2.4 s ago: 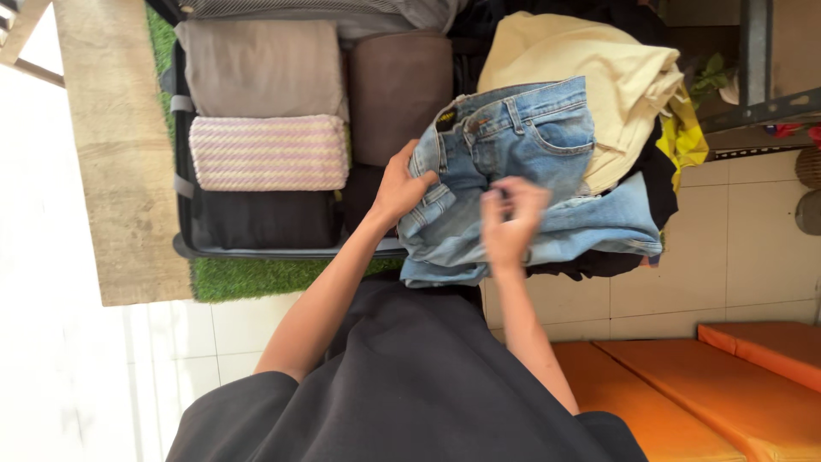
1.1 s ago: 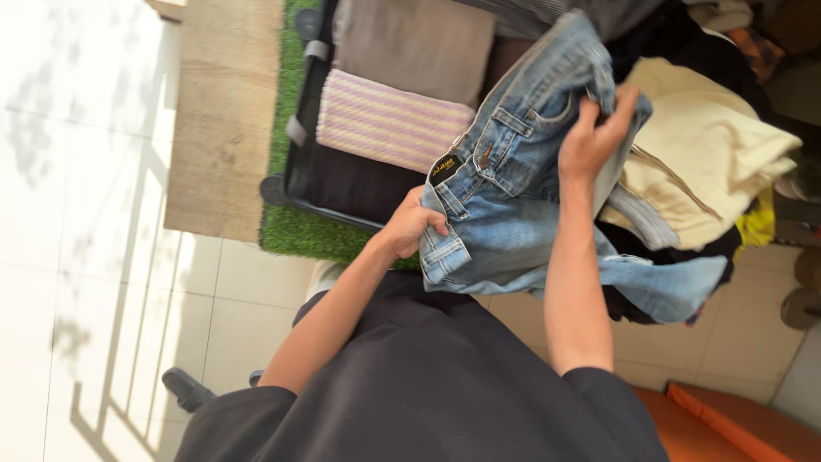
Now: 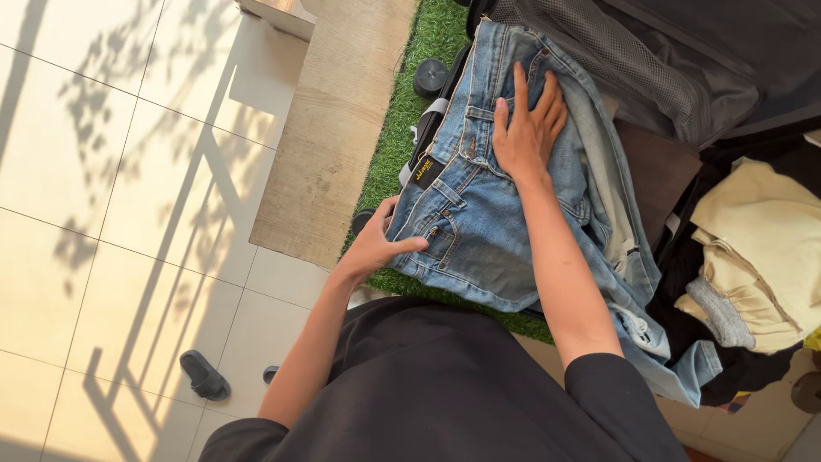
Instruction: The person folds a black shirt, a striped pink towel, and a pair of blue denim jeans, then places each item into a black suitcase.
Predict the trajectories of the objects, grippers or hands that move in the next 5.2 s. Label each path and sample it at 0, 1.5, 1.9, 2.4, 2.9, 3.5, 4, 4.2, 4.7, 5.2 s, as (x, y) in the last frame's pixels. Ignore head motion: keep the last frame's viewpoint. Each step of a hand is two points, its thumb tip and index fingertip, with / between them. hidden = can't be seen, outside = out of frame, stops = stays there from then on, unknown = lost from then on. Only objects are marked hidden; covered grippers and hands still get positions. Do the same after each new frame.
blue denim jeans: (532, 225) (563, 244) (580, 229) (554, 219) (589, 238) (662, 267) (636, 249) (635, 250) (610, 242) (669, 253)
left hand: (426, 245)/(411, 203) (611, 317)/(619, 310) (662, 333)/(687, 325) (648, 331)/(656, 325) (715, 349)/(724, 346) (805, 337)/(806, 328) outside outside outside outside
right hand: (501, 104)/(520, 66) (625, 319)/(634, 304) (658, 344)/(667, 327) (635, 347)/(637, 333) (669, 357)/(674, 337) outside (758, 361)/(744, 338) (722, 369)/(722, 333) (711, 328)/(678, 304) outside/(816, 306)

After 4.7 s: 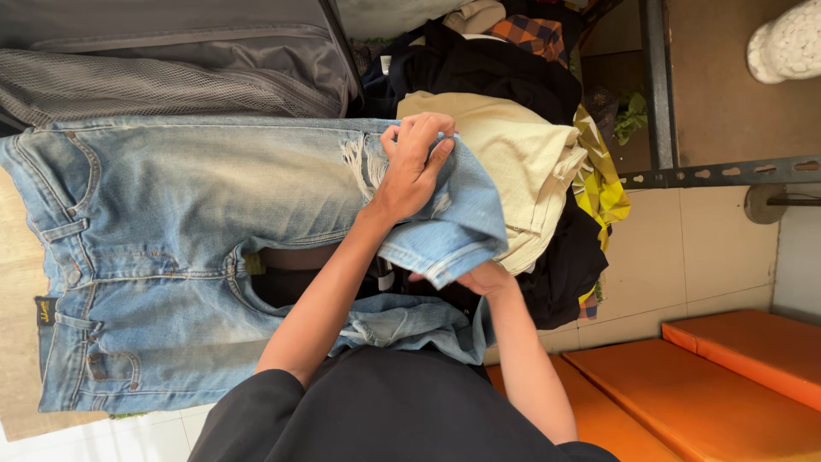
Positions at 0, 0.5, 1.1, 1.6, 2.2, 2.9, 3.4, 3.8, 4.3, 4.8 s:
blue denim jeans: (224, 263) (226, 256) (231, 250) (226, 248) (222, 255) (248, 263) (248, 263) (261, 258) (257, 268) (252, 266)
left hand: (451, 142)/(457, 133) (447, 126)/(454, 113) (465, 122)/(469, 109) (502, 162)/(506, 115) (499, 190)/(502, 149) (387, 302)/(387, 280) (243, 371)/(243, 364) (168, 381)/(162, 389) (196, 387)/(202, 373) (284, 397)/(290, 384)
right hand: (449, 253)/(425, 244) (514, 209)/(478, 187) (594, 165)/(625, 148) (605, 132)/(623, 122) (583, 147)/(590, 136) (424, 263)/(424, 248) (319, 369)/(315, 347) (299, 382)/(284, 370) (293, 414)/(285, 400) (335, 394)/(337, 384)

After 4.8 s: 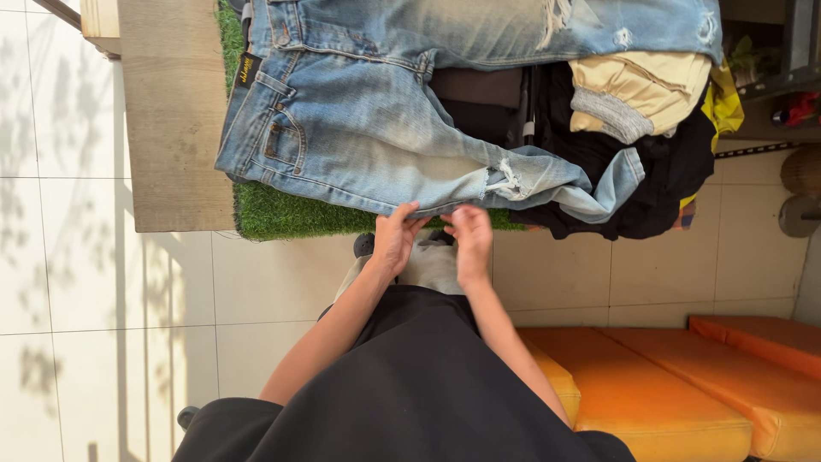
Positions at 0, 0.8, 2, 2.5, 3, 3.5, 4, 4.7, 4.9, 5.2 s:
blue denim jeans: (421, 67) (431, 80) (426, 71) (442, 61) (455, 48) (431, 50) (428, 47) (408, 51) (416, 48) (422, 57)
left hand: (413, 204)/(414, 200) (443, 200)/(471, 189) (515, 204)/(531, 225) (631, 199)/(623, 187) (652, 133)/(653, 124) (653, 124)/(674, 111) (672, 129)/(686, 111) (664, 131)/(680, 109) (659, 137)/(680, 110) (638, 166)/(642, 137)
right hand: (459, 213)/(458, 208) (604, 202)/(577, 185) (666, 200)/(652, 194) (708, 209)/(692, 188) (733, 204)/(718, 178) (709, 191)/(689, 184) (698, 184)/(707, 168) (682, 153)/(701, 150) (696, 157)/(722, 149) (654, 170)/(688, 150)

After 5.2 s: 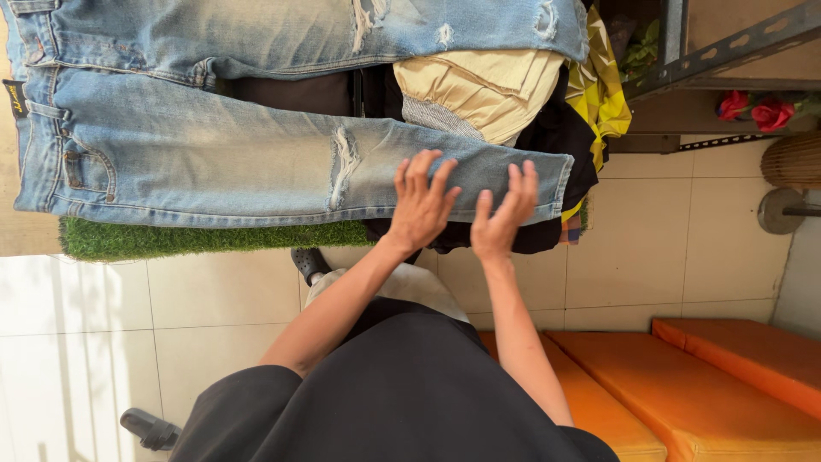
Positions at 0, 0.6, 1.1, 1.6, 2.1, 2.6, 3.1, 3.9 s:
blue denim jeans: (201, 80) (201, 80) (201, 94) (202, 107) (202, 107) (202, 107) (194, 99) (202, 99)
left hand: (458, 189)/(452, 159) (376, 174)/(356, 151) (358, 155)/(358, 144) (342, 153)/(344, 144) (370, 238)/(363, 234) (370, 226)/(377, 225) (359, 214)/(368, 211) (256, 194)/(269, 188)
right hand: (486, 191)/(516, 168) (469, 194)/(508, 168) (470, 195)/(509, 171) (469, 199)/(508, 173) (441, 237)/(458, 219) (434, 230)/(427, 221) (470, 209)/(459, 202) (523, 185)/(512, 184)

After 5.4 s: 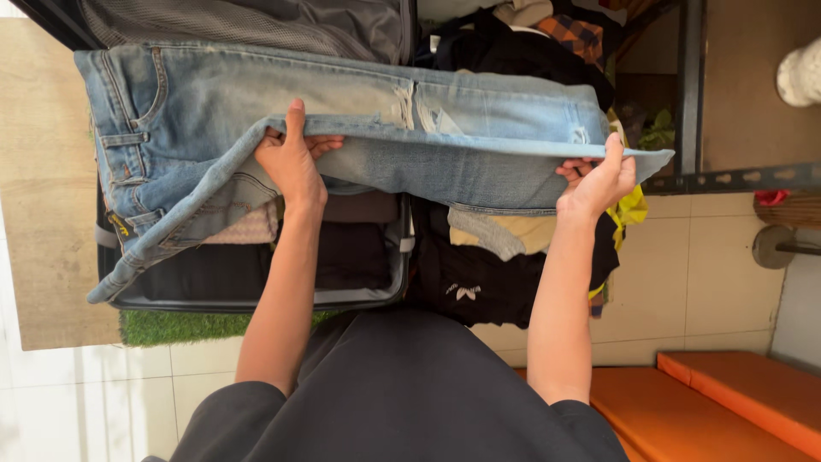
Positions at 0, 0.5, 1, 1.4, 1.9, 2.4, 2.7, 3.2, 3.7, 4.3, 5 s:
blue denim jeans: (333, 148) (349, 129) (349, 126) (351, 129) (345, 132) (349, 130) (348, 135) (344, 133) (339, 133) (262, 139) (180, 138)
left hand: (294, 102)/(305, 125) (331, 77)/(325, 87) (334, 83)/(318, 83) (337, 87)/(322, 75) (378, 106)/(355, 82) (380, 106)/(358, 87) (375, 106)/(357, 88) (371, 124)/(351, 103) (337, 173)/(345, 164) (211, 271)/(218, 266) (116, 261)/(90, 245)
right hand: (619, 135)/(605, 145) (561, 99)/(562, 91) (537, 87)/(540, 84) (528, 84)/(542, 74) (399, 143)/(404, 106) (538, 114)/(562, 88) (548, 113)/(571, 94) (546, 111)/(568, 88) (453, 151)/(473, 114) (284, 193)/(297, 152) (249, 198)/(263, 176)

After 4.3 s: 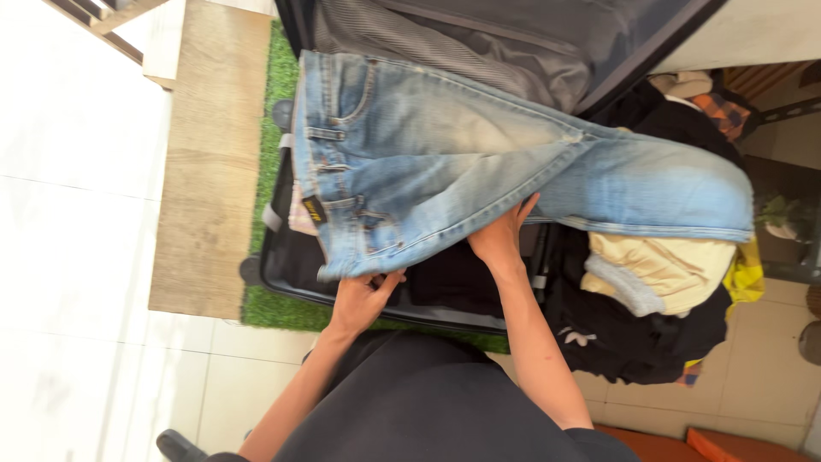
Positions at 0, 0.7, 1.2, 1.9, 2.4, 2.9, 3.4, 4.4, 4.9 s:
blue denim jeans: (507, 169) (470, 162) (458, 129) (459, 125) (479, 140) (476, 145) (477, 148) stops
left hand: (399, 273)/(401, 269) (335, 248)/(328, 230) (296, 84)/(294, 81) (291, 65)/(286, 56) (337, 97)/(323, 88) (449, 185)/(447, 163) (448, 228)/(446, 196) (434, 214)/(429, 209) (437, 180)/(428, 181)
right hand: (462, 212)/(486, 178) (431, 210)/(447, 192) (429, 184)/(449, 125) (425, 184)/(458, 149) (488, 182)/(483, 175) (474, 189)/(472, 174) (489, 197)/(515, 193) (483, 212)/(480, 198) (477, 214)/(480, 201)

